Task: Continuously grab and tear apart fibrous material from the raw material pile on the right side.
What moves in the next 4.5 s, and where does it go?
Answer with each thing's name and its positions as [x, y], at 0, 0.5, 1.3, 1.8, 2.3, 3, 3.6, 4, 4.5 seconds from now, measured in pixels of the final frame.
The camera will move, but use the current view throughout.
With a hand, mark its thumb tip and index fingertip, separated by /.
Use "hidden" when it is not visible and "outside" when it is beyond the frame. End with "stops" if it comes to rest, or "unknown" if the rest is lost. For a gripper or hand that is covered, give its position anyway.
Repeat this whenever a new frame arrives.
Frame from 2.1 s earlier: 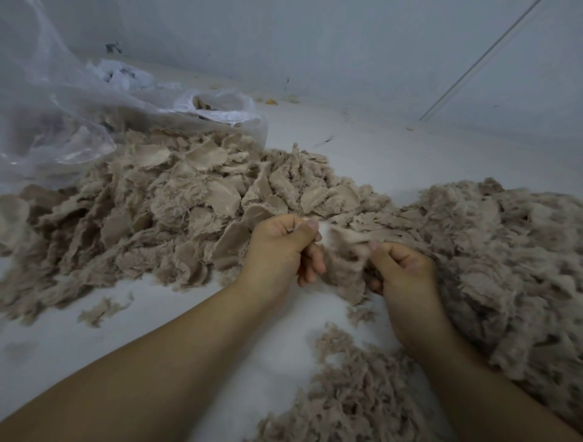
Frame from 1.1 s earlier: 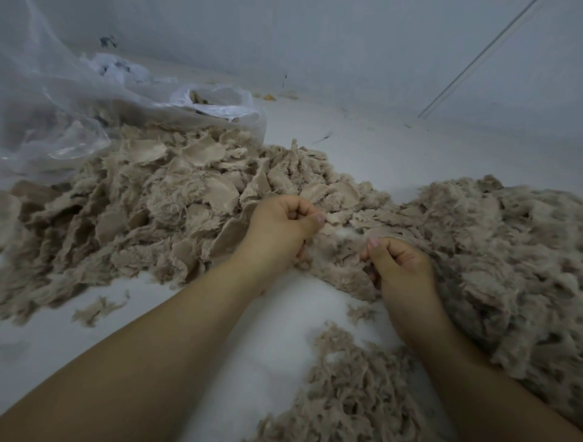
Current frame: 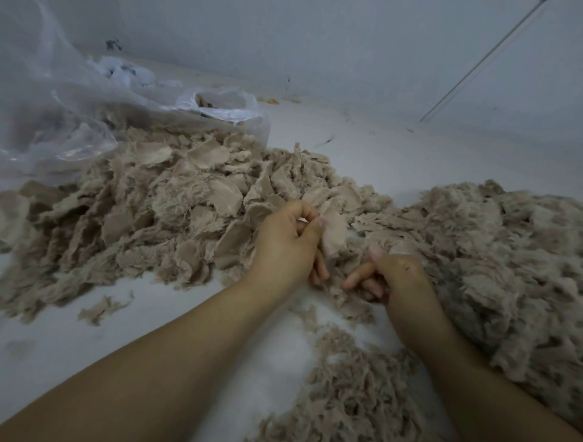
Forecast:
beige fibrous clump: [339, 255] [338, 258] [348, 283] [363, 276] [353, 270] [349, 260] [355, 269] [352, 272] [343, 270]
left hand: [318, 219]/[319, 229] [314, 219]/[316, 228] [280, 247]/[290, 238] [350, 268]/[363, 252] [344, 274]/[345, 282] [366, 272]/[344, 274] [352, 297]/[342, 310] [343, 251]/[335, 266] [331, 249]/[327, 263]
right hand: [365, 248]/[342, 281] [371, 241]/[361, 259] [355, 252]/[349, 261] [360, 242]/[345, 252] [360, 250]/[348, 263] [363, 247]/[349, 262] [364, 244]/[354, 263] [357, 249]/[344, 260] [350, 250]/[344, 272]

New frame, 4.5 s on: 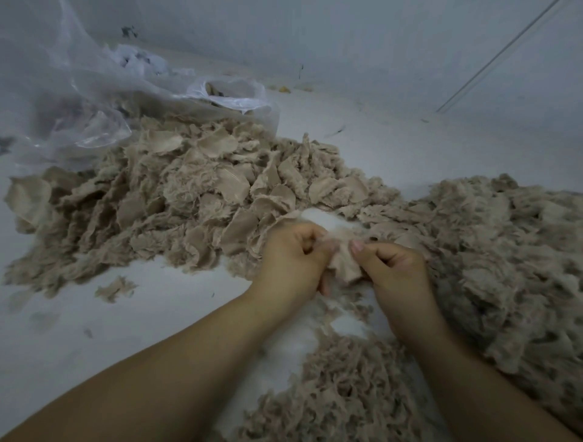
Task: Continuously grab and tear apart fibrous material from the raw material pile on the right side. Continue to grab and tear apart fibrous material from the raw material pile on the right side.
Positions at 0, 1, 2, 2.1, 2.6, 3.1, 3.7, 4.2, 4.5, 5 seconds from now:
beige fibrous clump: [344, 260] [356, 249] [360, 250] [363, 249] [370, 243] [375, 241] [353, 228] [358, 241] [349, 228] hidden
left hand: [334, 240]/[329, 253] [314, 249]/[307, 247] [343, 240]/[338, 242] [350, 246]/[344, 240] [337, 242]/[347, 245] [375, 270]/[370, 280] [347, 225]/[346, 250] [349, 231]/[344, 253] [340, 227]/[342, 239] [286, 221]/[282, 212]
right hand: [353, 241]/[345, 262] [378, 235]/[369, 229] [383, 229]/[377, 251] [382, 228]/[373, 247] [400, 224]/[385, 246] [396, 224]/[376, 242] [362, 233]/[362, 262] [374, 230]/[361, 250] [355, 234]/[352, 259] [377, 236]/[360, 235]

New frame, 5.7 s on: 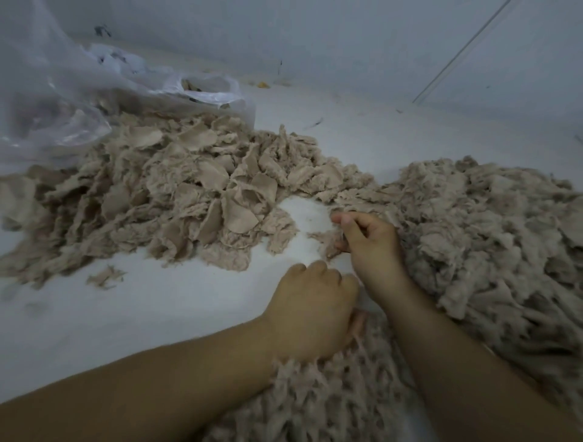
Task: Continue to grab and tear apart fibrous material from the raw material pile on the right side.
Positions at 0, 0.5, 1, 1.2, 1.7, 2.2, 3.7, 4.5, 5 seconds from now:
beige fibrous piece: [328, 242] [337, 241] [331, 235] [336, 232] [328, 236] [327, 227] [316, 241] [316, 230] [305, 221]
left hand: [358, 308]/[336, 296] [338, 243]/[321, 232] [320, 221]/[316, 232] [318, 215]/[310, 235] [310, 215]/[311, 226] [301, 225]/[318, 224] [312, 213]/[313, 228] [300, 208]/[304, 214] [308, 214]/[302, 213]
right hand: [344, 215]/[333, 215] [348, 218]/[336, 217] [336, 212]/[346, 241] [346, 207]/[357, 239] [341, 215]/[340, 230] [332, 215]/[342, 238] [320, 222]/[327, 243] [339, 219]/[337, 234] [312, 230]/[315, 247]

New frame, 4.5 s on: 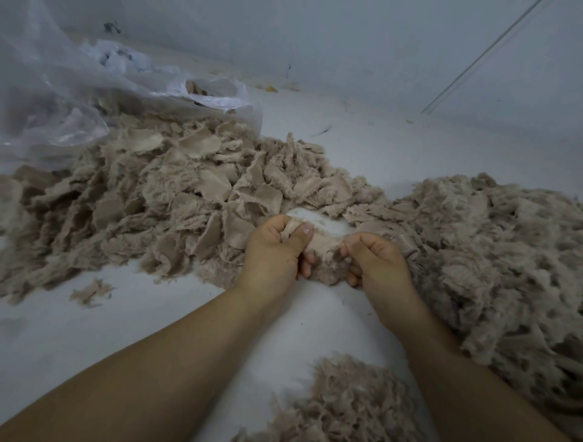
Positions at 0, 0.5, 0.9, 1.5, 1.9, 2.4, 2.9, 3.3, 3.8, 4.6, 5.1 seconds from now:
beige fibrous piece: [323, 251] [312, 241] [301, 231] [324, 254] [330, 255] [294, 238] [262, 223] stops
small beige fibrous piece: hidden hidden hidden hidden hidden [328, 268] [345, 255] [337, 253] [331, 254] [334, 253] [347, 237]
left hand: [306, 225]/[311, 233] [315, 231]/[309, 231] [302, 223]/[299, 226] [305, 227]/[314, 239] [321, 228]/[319, 226] [248, 235]/[250, 231] [340, 280]/[321, 276] [326, 243]/[327, 256] [320, 235]/[327, 245] [325, 245]/[325, 249] [312, 250]/[317, 259]
right hand: [347, 237]/[346, 255] [319, 250]/[321, 270] [315, 288]/[311, 285] [346, 237]/[339, 255] [346, 235]/[337, 250] [361, 231]/[343, 233] [368, 229]/[352, 231] [354, 232]/[343, 236] [337, 239]/[331, 255] [350, 232]/[344, 242] [351, 230]/[337, 245]

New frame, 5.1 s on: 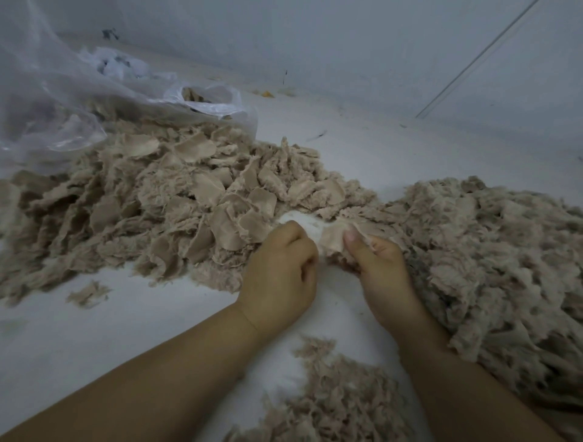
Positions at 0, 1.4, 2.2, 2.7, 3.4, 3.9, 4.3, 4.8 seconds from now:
thin beige fibrous piece: hidden hidden hidden [342, 250] [332, 235] [332, 254] [350, 228] [338, 252]
left hand: [305, 251]/[310, 260] [293, 275]/[294, 282] [339, 285]/[338, 277] [288, 251]/[288, 248] [314, 236]/[317, 242] [316, 236]/[323, 240] [343, 273]/[337, 286] [349, 277]/[334, 251]
right hand: [343, 232]/[329, 246] [350, 223]/[344, 254] [357, 225]/[332, 237] [373, 228]/[352, 229] [345, 231]/[341, 224] [331, 236]/[339, 264] [347, 233]/[354, 256] [334, 244]/[351, 255]

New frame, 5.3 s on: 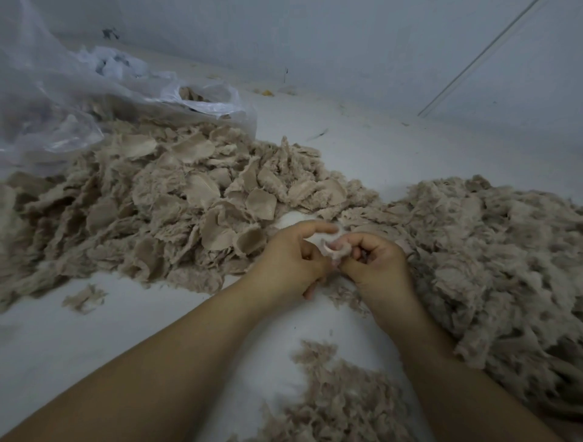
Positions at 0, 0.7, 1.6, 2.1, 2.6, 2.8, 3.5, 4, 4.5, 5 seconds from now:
thin beige fibrous piece: [335, 251] [335, 253] [240, 238] stops
layered beige fibrous piece: hidden hidden [366, 231] [381, 237] [349, 260] [347, 257] [356, 254] [345, 260] [344, 257] [342, 248]
left hand: [330, 256]/[334, 238] [326, 246]/[330, 245] [346, 291]/[330, 293] [371, 238]/[366, 237] [328, 249]/[336, 250] [340, 263]/[351, 244] [353, 261]/[348, 260] [332, 234]/[331, 246] [347, 256]/[345, 247] [327, 230]/[329, 233]
right hand: [330, 258]/[333, 248] [349, 233]/[337, 253] [400, 228]/[376, 237] [403, 239]/[384, 238] [368, 252]/[363, 248] [363, 260]/[362, 262] [366, 267]/[350, 234] [365, 267]/[358, 274] [353, 255]/[345, 258] [361, 253]/[358, 254]

